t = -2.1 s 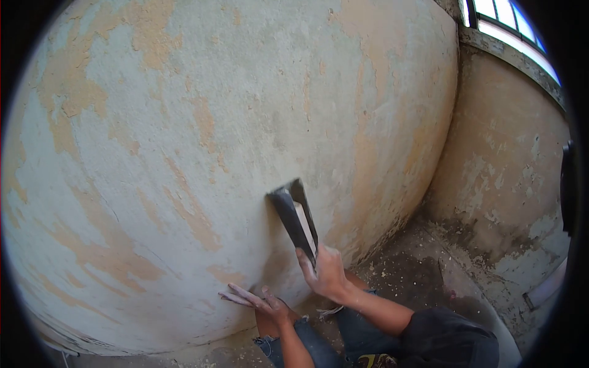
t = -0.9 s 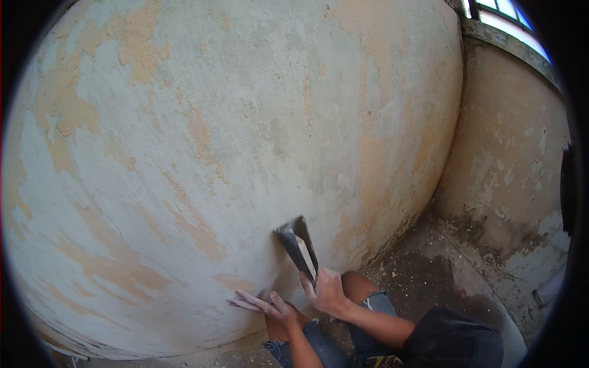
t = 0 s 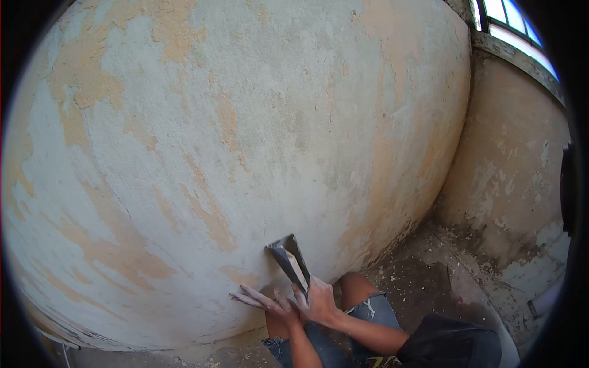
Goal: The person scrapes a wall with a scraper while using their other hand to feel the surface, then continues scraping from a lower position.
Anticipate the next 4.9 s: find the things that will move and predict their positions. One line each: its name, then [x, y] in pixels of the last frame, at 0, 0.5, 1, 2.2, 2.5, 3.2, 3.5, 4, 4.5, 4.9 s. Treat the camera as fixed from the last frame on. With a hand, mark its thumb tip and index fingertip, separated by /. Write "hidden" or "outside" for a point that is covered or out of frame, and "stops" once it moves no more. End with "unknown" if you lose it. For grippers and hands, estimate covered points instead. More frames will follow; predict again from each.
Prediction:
black hand scraper with pale handle: [292, 261] [292, 264] [330, 241] [341, 229] [343, 217] [347, 191] [347, 222] [353, 204] [350, 214] [347, 216]
right hand: [293, 287]/[301, 279] [297, 288]/[304, 278] [325, 270]/[332, 267] [338, 255]/[345, 248] [340, 249]/[349, 242] [344, 234]/[350, 225] [345, 253]/[353, 249] [347, 238]/[352, 236] [348, 244]/[352, 239] [349, 245]/[353, 235]

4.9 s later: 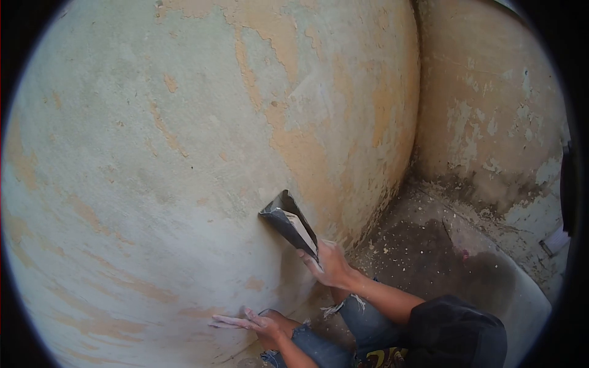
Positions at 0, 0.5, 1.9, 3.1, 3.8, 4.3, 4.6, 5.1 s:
black hand scraper with pale handle: [292, 224] [290, 232] [284, 249] [270, 246] [193, 180] [218, 216] [179, 188] [201, 199]
right hand: [303, 256]/[306, 242] [296, 266]/[297, 252] [288, 281]/[297, 275] [270, 275]/[285, 270] [206, 242]/[229, 233] [231, 267]/[251, 260] [200, 255]/[219, 243] [216, 259]/[235, 254]

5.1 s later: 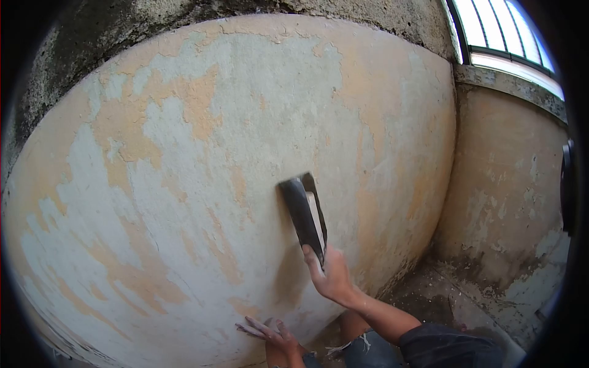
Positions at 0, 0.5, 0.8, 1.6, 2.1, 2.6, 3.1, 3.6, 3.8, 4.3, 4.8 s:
black hand scraper with pale handle: [306, 213] [307, 242] [303, 197] [294, 213] [268, 207] [272, 229] [287, 264] [313, 282] [313, 243] [319, 258] [325, 277]
right hand: [304, 254]/[312, 257] [306, 277]/[314, 278] [301, 242]/[310, 247] [294, 250]/[307, 252] [266, 250]/[281, 256] [268, 269]/[283, 273] [286, 296]/[297, 297] [311, 301]/[318, 303] [312, 277]/[317, 281] [315, 287]/[319, 288] [321, 296]/[326, 296]

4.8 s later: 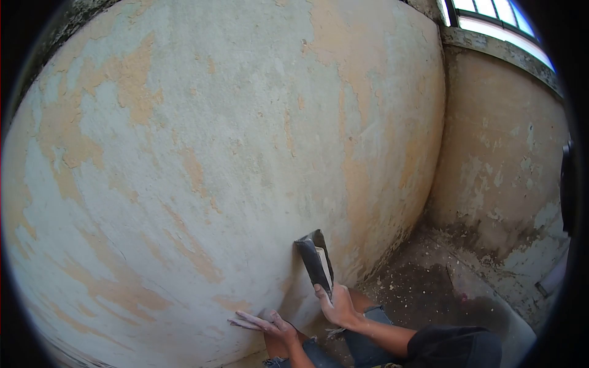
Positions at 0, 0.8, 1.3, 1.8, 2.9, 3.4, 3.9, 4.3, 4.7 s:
black hand scraper with pale handle: [316, 260] [318, 258] [321, 238] [326, 215] [323, 242] [320, 219] [319, 240] stops
right hand: [314, 282]/[319, 281] [315, 279]/[321, 279] [319, 268]/[323, 267] [323, 254]/[326, 250] [322, 270]/[326, 264] [319, 257]/[323, 248] [317, 270]/[321, 261] stops

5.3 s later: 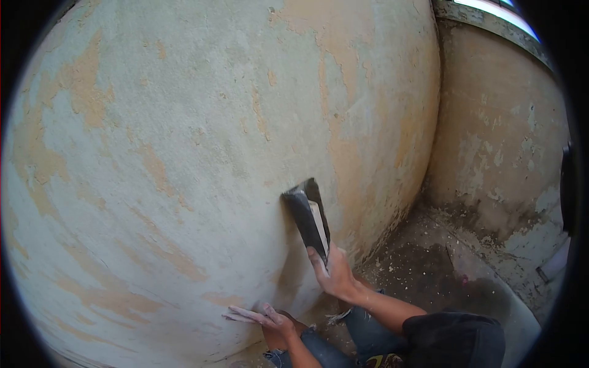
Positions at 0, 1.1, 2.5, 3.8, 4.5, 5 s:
black hand scraper with pale handle: [309, 216] [315, 237] [309, 236] [308, 240] [313, 251] [321, 234]
right hand: [309, 255]/[315, 247] [315, 266]/[320, 261] [308, 265]/[315, 257] [308, 268]/[315, 264] [310, 274]/[315, 271] [317, 265]/[320, 266]

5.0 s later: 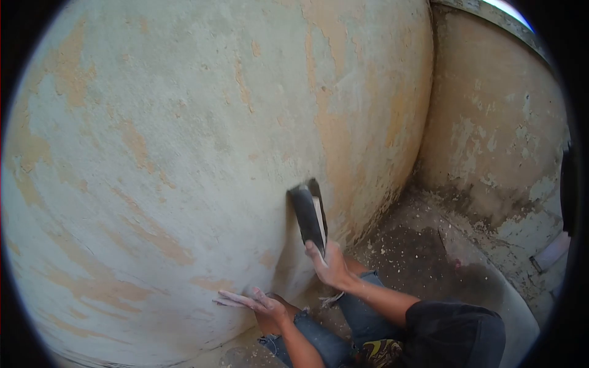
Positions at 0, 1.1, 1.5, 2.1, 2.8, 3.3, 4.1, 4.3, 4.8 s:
black hand scraper with pale handle: [310, 213] [306, 227] [309, 227] [312, 212] [320, 200] [327, 221] [325, 229] [325, 198] [325, 224]
left hand: [254, 289]/[220, 292] [271, 274]/[233, 281] unknown
right hand: [307, 246]/[311, 247] [309, 255]/[315, 244] [312, 255]/[318, 244] [314, 241]/[317, 233] [312, 229]/[313, 239] [321, 246]/[321, 245] [322, 249]/[320, 247] [317, 227]/[317, 228] [320, 245]/[321, 247]

